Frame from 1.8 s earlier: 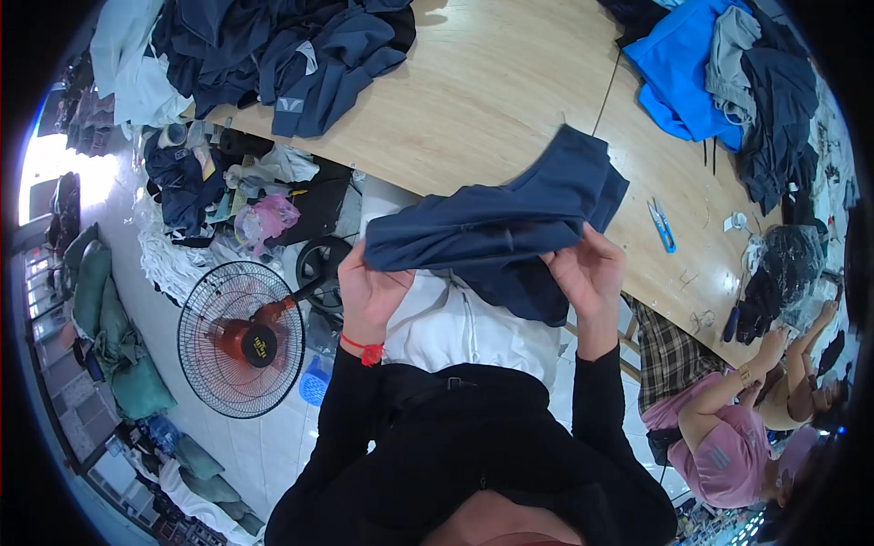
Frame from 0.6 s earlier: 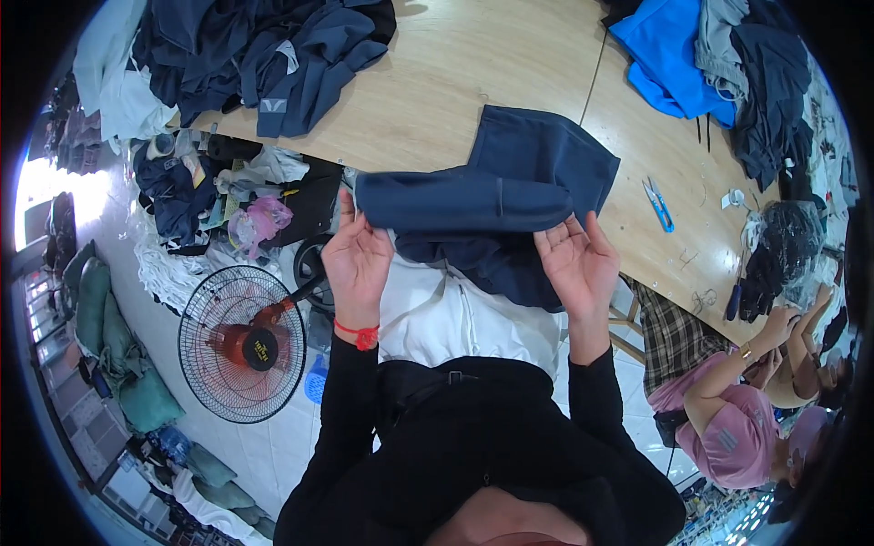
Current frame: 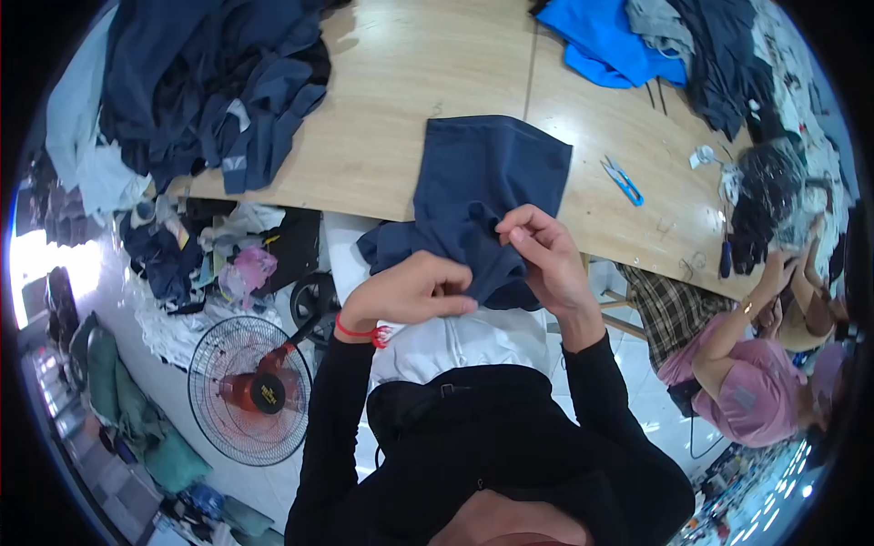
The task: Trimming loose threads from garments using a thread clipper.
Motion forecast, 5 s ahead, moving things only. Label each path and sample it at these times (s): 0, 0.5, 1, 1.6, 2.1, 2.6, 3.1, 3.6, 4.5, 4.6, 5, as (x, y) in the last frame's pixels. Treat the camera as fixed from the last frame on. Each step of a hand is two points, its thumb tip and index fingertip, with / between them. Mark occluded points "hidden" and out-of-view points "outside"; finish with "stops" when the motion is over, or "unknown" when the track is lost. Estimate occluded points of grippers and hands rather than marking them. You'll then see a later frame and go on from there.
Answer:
navy blue shorts: (478, 212) (484, 208) (477, 196) (470, 190) (469, 205) (472, 203) (470, 203) (470, 205) (473, 209) (469, 210) (470, 202)
blue thread clipper: (624, 182) (622, 176) (494, 242) (485, 281) (523, 235) (490, 259) (473, 258) (470, 257) (557, 217) (564, 208) (506, 248)
left hand: (471, 305)/(460, 292) (392, 206)/(400, 188) (430, 233)/(432, 219) (447, 246)/(436, 228) (420, 241)/(416, 221) (415, 243)/(411, 222) (427, 252)/(422, 228) (432, 253)/(425, 230) (437, 256)/(432, 236) (428, 249)/(423, 228) (402, 237)/(410, 219)
right hand: (512, 228)/(502, 224) (628, 186)/(635, 174) (467, 258)/(487, 211) (463, 242)/(469, 231) (497, 233)/(510, 215) (476, 258)/(492, 248) (459, 265)/(482, 243) (460, 264)/(484, 249) (521, 205)/(522, 205) (529, 196)/(530, 181) (478, 240)/(473, 222)

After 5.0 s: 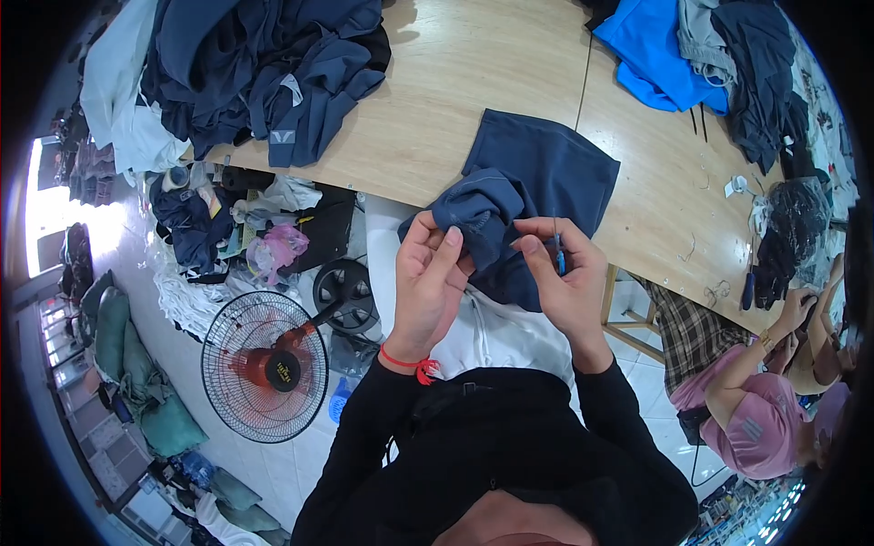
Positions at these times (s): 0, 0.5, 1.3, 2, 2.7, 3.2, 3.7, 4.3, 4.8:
navy blue shorts: (522, 202) (522, 201) (525, 201) (525, 203) (511, 209) (502, 201) (489, 217) (474, 209) (474, 209)
blue thread clipper: (557, 248) (531, 251) (519, 258) (540, 248) (668, 181) (661, 195) stops
left hand: (452, 228)/(461, 212) (462, 241)/(466, 216) (462, 235)/(465, 224) (459, 238)/(464, 224) (349, 220)/(345, 207) (448, 262)/(433, 270) (431, 284)/(428, 284) (360, 280)/(395, 243) (391, 308)/(389, 279)
right hand: (524, 239)/(521, 222) (504, 265)/(527, 234) (499, 269)/(527, 255) (517, 254)/(535, 244) (649, 201)/(669, 189) (469, 289)/(486, 249) (536, 284)/(542, 296) (547, 254)/(546, 249) (519, 273)/(517, 268)

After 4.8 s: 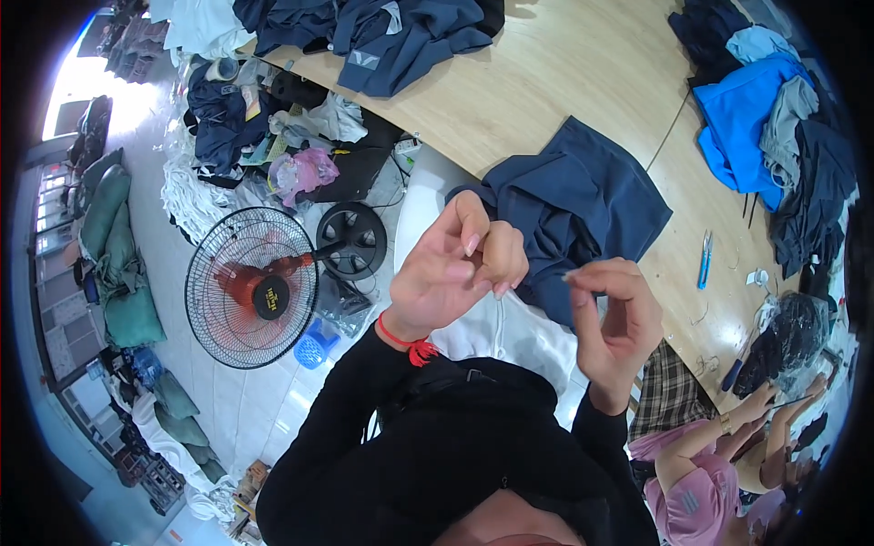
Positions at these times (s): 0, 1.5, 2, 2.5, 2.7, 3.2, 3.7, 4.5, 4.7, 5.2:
left hand: (458, 277)/(462, 245) (516, 313)/(486, 309) (516, 310)/(492, 317) (515, 298)/(504, 312) (515, 297)/(500, 304) (512, 290)/(497, 297) (505, 283)/(493, 283) (507, 296)/(496, 309) (507, 296)/(495, 306) (507, 293)/(479, 269)
right hand: (578, 284)/(583, 280) (529, 311)/(567, 302) (526, 309)/(565, 299) (529, 299)/(574, 280) (527, 286)/(564, 266) (525, 291)/(566, 273) (530, 291)/(581, 279) (524, 296)/(574, 278) (525, 297)/(574, 285) (532, 300)/(583, 294)

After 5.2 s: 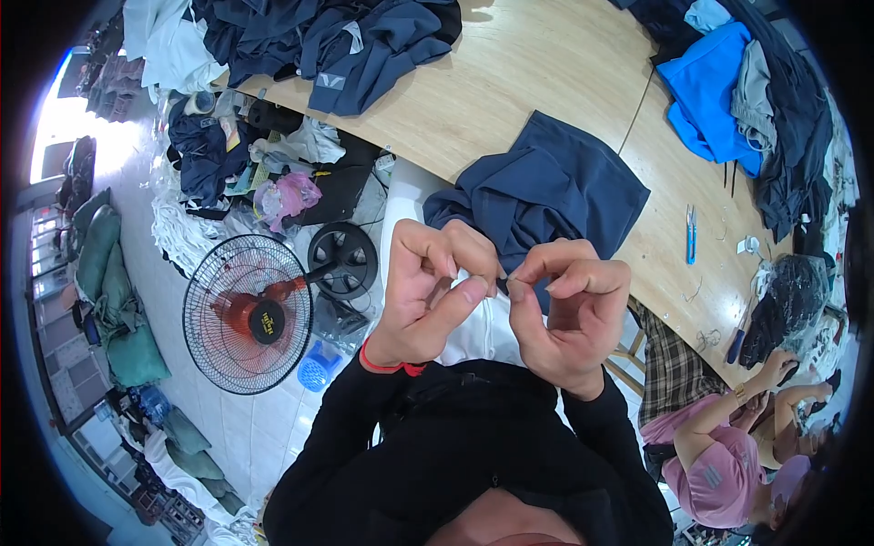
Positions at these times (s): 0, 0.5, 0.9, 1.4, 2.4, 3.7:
navy blue shorts: (542, 197) (542, 197) (542, 197) (542, 197) (560, 218) (529, 202)
left hand: (482, 286)/(448, 264) (488, 287)/(473, 291) (492, 289)/(481, 297) (404, 244)/(435, 219) (488, 229)/(485, 181) (520, 403)/(531, 403)
right hand: (508, 291)/(555, 278) (502, 291)/(542, 280) (504, 286)/(554, 275) (532, 279)/(565, 273) (632, 281)/(645, 261) (572, 291)/(618, 240)

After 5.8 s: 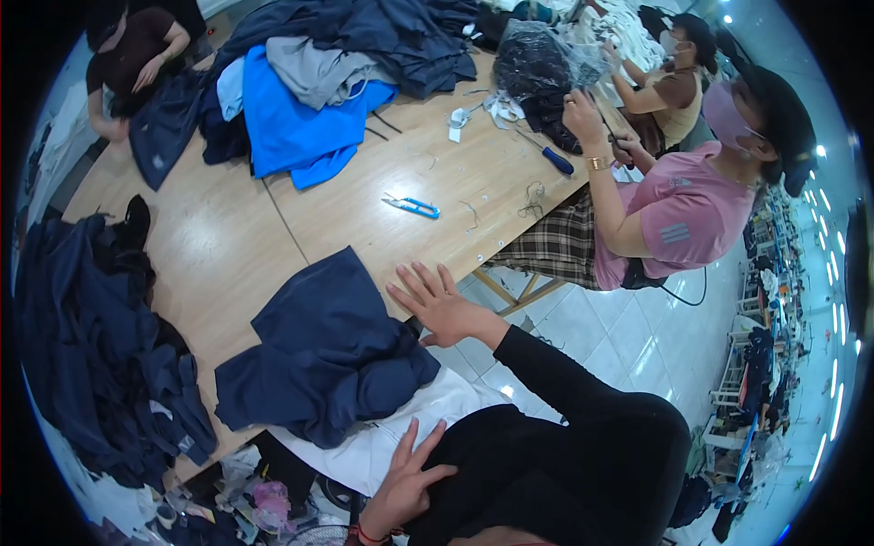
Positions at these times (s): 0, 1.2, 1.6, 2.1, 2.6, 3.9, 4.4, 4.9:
navy blue shorts: (328, 355) (328, 355) (341, 344) (178, 252) (269, 282) (283, 283) (279, 296) (276, 291)
left hand: (431, 481)/(447, 476) (341, 416)/(345, 402) (285, 326)/(272, 329) unknown
right hand: (426, 344)/(391, 285) (434, 329)/(398, 278) (358, 281)/(361, 259) (354, 43)/(340, 10) (424, 278)/(419, 270) (415, 257)/(399, 252) (403, 257)/(386, 250) (397, 263)/(369, 259)

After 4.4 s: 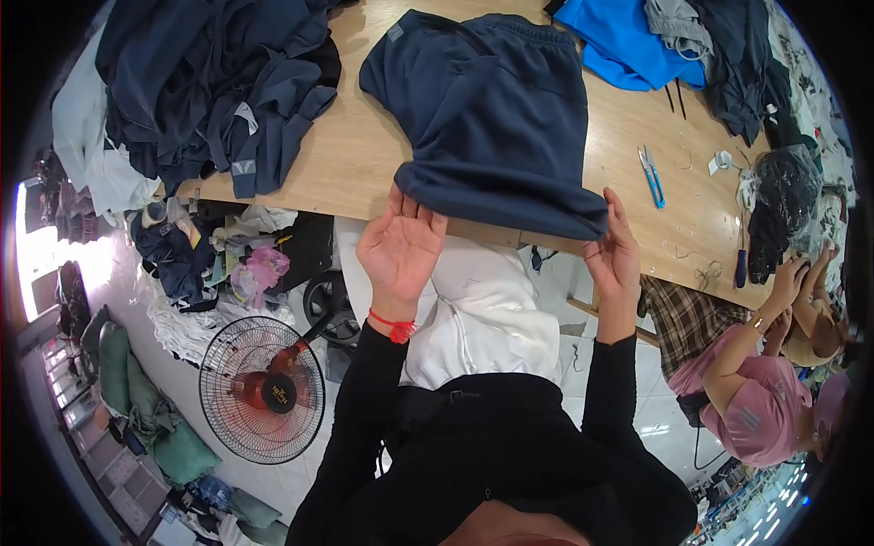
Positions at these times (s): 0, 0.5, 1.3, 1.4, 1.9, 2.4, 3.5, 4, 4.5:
navy blue shorts: (492, 126) (491, 119) (493, 111) (492, 111) (495, 102) (507, 106) (503, 117) (496, 130) (490, 133)
left hand: (384, 209)/(404, 170) (409, 204)/(419, 153) (409, 187)/(430, 141) (410, 185)/(430, 141) (393, 189)/(418, 150) (401, 170)/(418, 144) (430, 173)/(438, 148) (440, 234)/(431, 224) (446, 235)/(435, 229)
right hand: (614, 208)/(603, 186) (612, 209)/(584, 177) (622, 197)/(583, 169) (621, 196)/(583, 168) (611, 206)/(576, 167) (581, 216)/(589, 176) outside (580, 215)/(581, 214) (575, 203)/(577, 201)

